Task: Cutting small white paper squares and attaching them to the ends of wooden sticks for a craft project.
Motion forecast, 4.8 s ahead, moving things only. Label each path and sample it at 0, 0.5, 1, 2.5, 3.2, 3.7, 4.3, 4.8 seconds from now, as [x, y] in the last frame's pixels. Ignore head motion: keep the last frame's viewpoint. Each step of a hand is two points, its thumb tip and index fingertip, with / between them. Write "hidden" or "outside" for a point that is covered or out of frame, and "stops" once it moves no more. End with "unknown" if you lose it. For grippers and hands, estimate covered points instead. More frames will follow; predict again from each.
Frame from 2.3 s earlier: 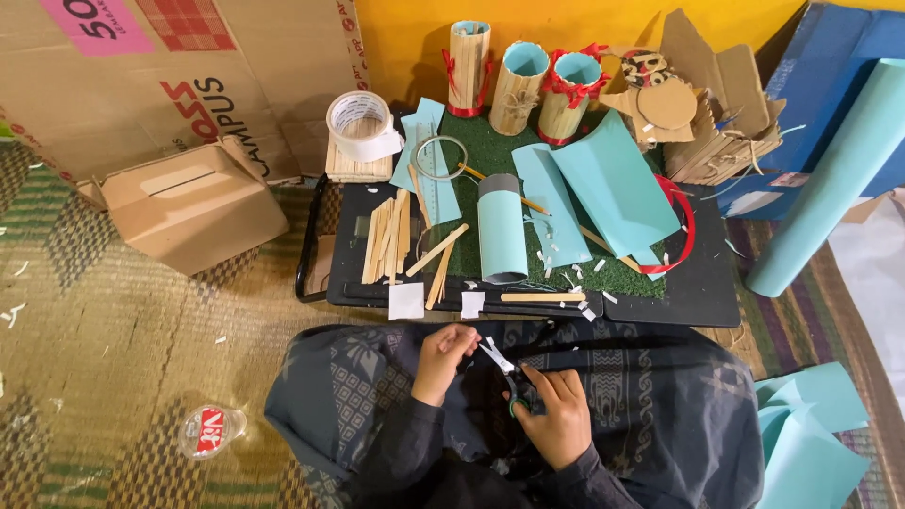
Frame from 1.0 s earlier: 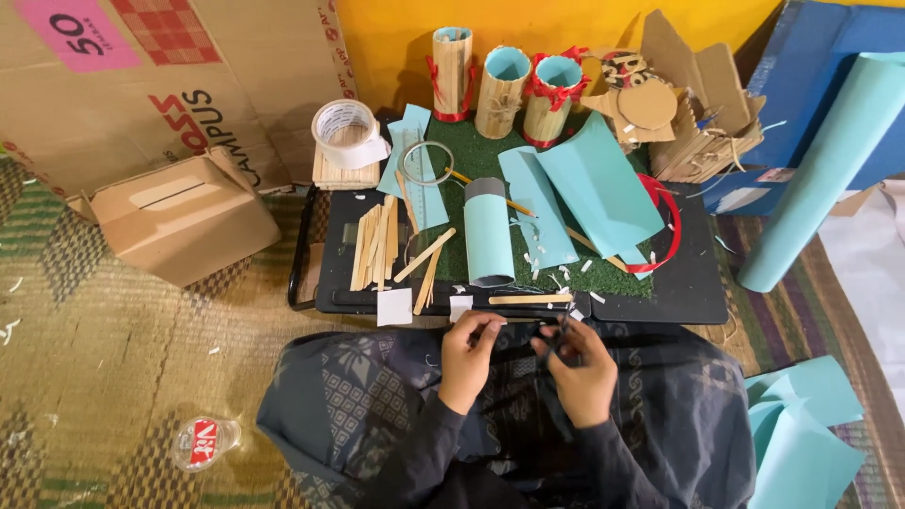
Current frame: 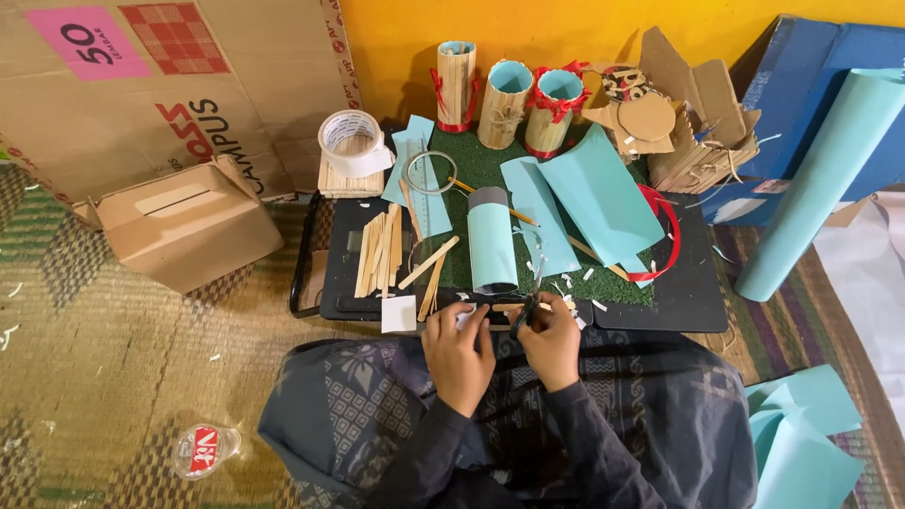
black-handled scissors: [533, 301] [525, 292] [520, 294] [494, 384] [480, 374] [479, 371] stops
left hand: [484, 314]/[487, 306] [482, 309]/[489, 300] [486, 313]/[492, 296] [458, 327]/[462, 326] [463, 329]/[468, 331] stops
right hand: [512, 317]/[528, 302] [507, 309]/[528, 295] [502, 309]/[529, 297] [477, 401]/[494, 400] [462, 385]/[478, 387] [463, 380]/[480, 386] [463, 382]/[476, 387] [470, 372]/[480, 383]

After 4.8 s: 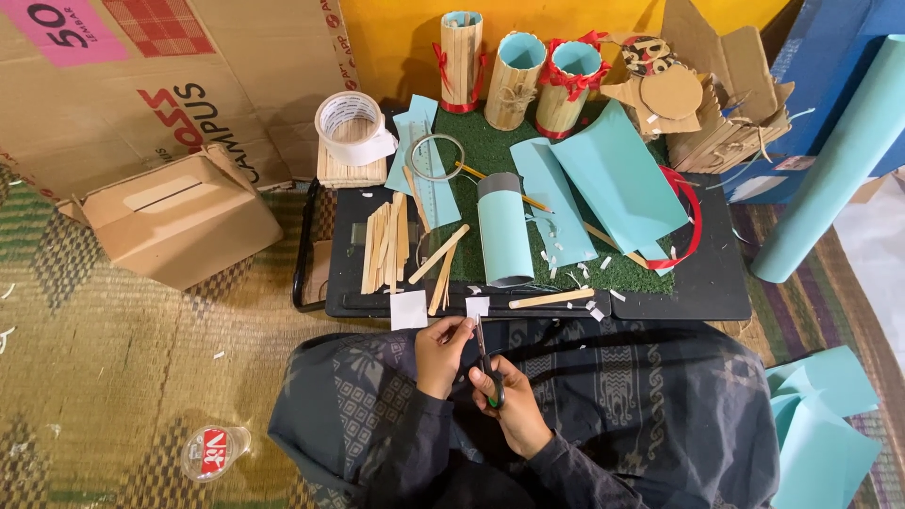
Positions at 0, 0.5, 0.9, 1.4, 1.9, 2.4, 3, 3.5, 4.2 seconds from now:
black-handled scissors: [486, 365] [488, 364] [486, 366] [484, 365] [485, 367] [514, 353] [509, 325] [525, 337] [607, 292]
tiny white paper piece: hidden hidden hidden hidden hidden [474, 322] [474, 323] [497, 333] [583, 290]
left hand: [469, 324]/[472, 325] [471, 326]/[472, 325] [470, 325]/[472, 326] [469, 327]/[470, 324] [467, 325]/[469, 325] [467, 325]/[473, 325] [468, 323]/[470, 324] [470, 324]/[472, 323] [464, 330]/[462, 348]
right hand: [476, 372]/[486, 383] [477, 370]/[485, 382] [471, 379]/[483, 381] [473, 373]/[480, 378] [467, 383]/[478, 379] [489, 357]/[503, 341] [476, 321]/[500, 314] [495, 337]/[516, 329] [586, 296]/[597, 275]

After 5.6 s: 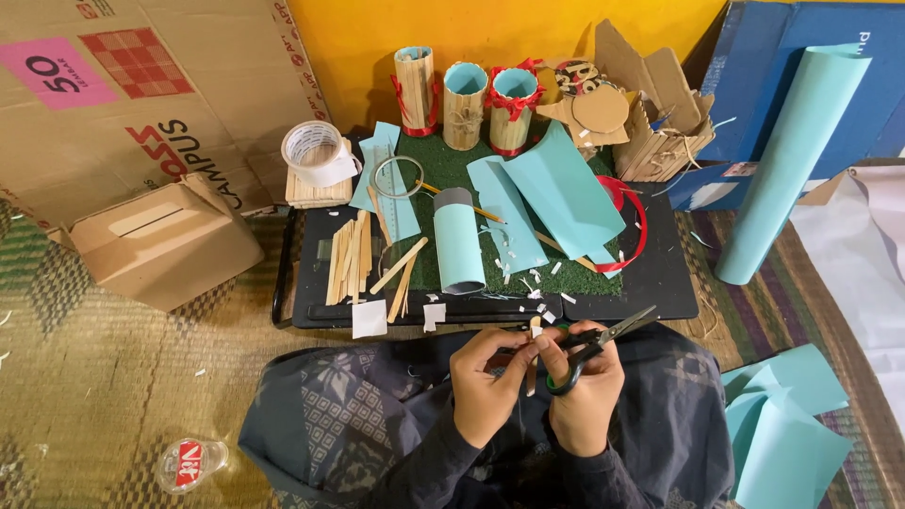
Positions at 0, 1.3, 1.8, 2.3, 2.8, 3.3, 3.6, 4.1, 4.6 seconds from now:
black-handled scissors: [591, 344] [590, 325] [555, 324] [578, 319] [582, 341] [596, 338] [559, 338] [567, 292] [607, 285]
wooden craft stick: [533, 355] [514, 366] [505, 372] [506, 322] [516, 288] [516, 288] [516, 288] [539, 250] [518, 246]
wooden craft stick: [399, 264] [399, 264] [399, 264] [399, 264] [399, 264] [397, 259] [383, 253] [459, 343] [505, 315]
tiny white paper piece: [537, 331] [520, 333] [517, 335] [506, 290] [517, 259] [517, 259] [517, 259] hidden hidden
left hand: [537, 348]/[528, 344] [519, 357]/[516, 345] [511, 358]/[511, 349] [504, 315]/[499, 299] [480, 305]/[479, 290] [371, 281]/[370, 267] [365, 286]/[366, 274] [441, 365]/[437, 349] [466, 336]/[479, 319]
right hand: [545, 348]/[570, 331] [546, 339]/[570, 318] [520, 341]/[537, 320] [552, 329]/[576, 313] [558, 344]/[577, 332] [572, 343]/[585, 338] [536, 337]/[556, 327] [546, 295]/[564, 282] [586, 284]/[607, 278]

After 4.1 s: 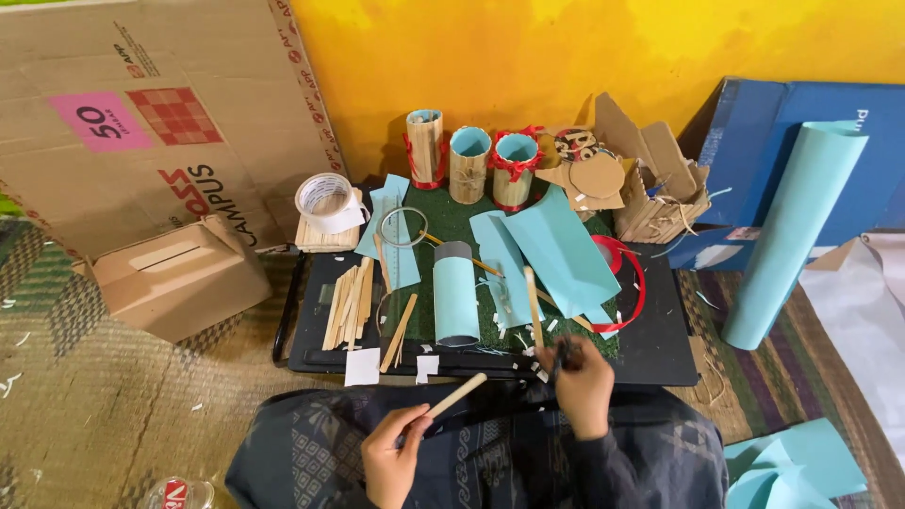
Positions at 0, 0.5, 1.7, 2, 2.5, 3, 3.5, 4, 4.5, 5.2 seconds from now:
black-handled scissors: [560, 355] [600, 350] [594, 362] [491, 445] [446, 426] [423, 433] [417, 436] [414, 435] [419, 435] [424, 439]
wooden craft stick: [534, 308] [514, 303] stops
wooden craft stick: [450, 400] [497, 374] [485, 364] stops
left hand: [428, 424]/[425, 407] [455, 395]/[468, 379] [412, 393]/[413, 388] [407, 390]/[411, 385] [406, 391]/[411, 386] [408, 390]/[413, 386] stops
right hand: [538, 357]/[557, 343] [579, 347]/[601, 342] [568, 358]/[590, 351] [463, 463]/[470, 433] [426, 446]/[434, 431] [401, 445]/[409, 432] [394, 443]/[398, 441] [390, 445]/[395, 443] [399, 442]/[402, 454] [405, 448]/[407, 450]

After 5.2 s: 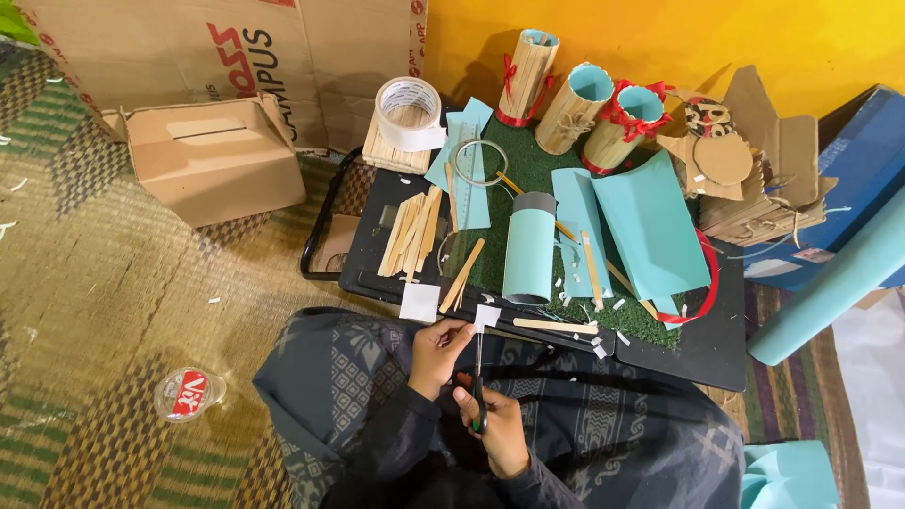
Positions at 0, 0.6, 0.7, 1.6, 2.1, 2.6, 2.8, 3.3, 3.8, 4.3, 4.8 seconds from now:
black-handled scissors: [478, 386] [477, 380] [476, 380] [477, 380] [476, 381] [477, 377] [478, 375] [479, 373] [479, 374] [476, 374] [509, 389]
right hand: [460, 392]/[455, 391] [458, 383]/[452, 384] [456, 385]/[451, 382] [462, 381]/[466, 407] [459, 383]/[462, 407] [458, 378]/[451, 384] [457, 377]/[450, 376] [462, 377]/[454, 382] [463, 375]/[455, 382] [457, 380]/[452, 377] [492, 409]/[490, 395]

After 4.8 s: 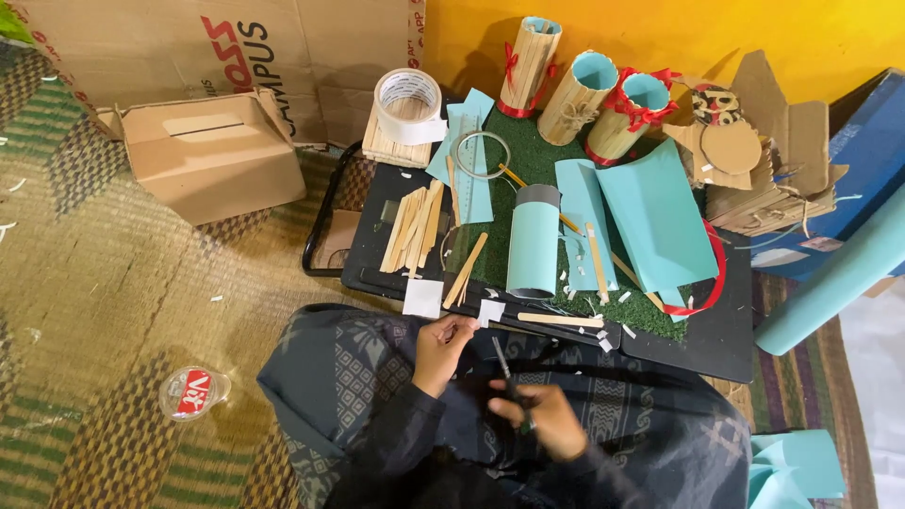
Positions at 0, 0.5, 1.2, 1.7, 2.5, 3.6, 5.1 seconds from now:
black-handled scissors: [512, 386] [535, 357] [526, 343] [530, 339] [529, 340] [522, 339] [547, 364]
tiny white paper piece: hidden hidden [482, 323] [482, 323] [483, 324] [493, 343] [488, 341]
left hand: [470, 328]/[475, 325] [482, 327]/[481, 330] [486, 330]/[484, 329] [487, 332]/[485, 329] [487, 333]/[485, 331] [500, 347]/[498, 345] [485, 349]/[491, 342]
right hand: [495, 407]/[493, 393] [527, 384]/[526, 364] [518, 367]/[519, 350] [521, 363]/[523, 345] [518, 364]/[522, 345] [512, 367]/[518, 347] [523, 360]/[536, 347]

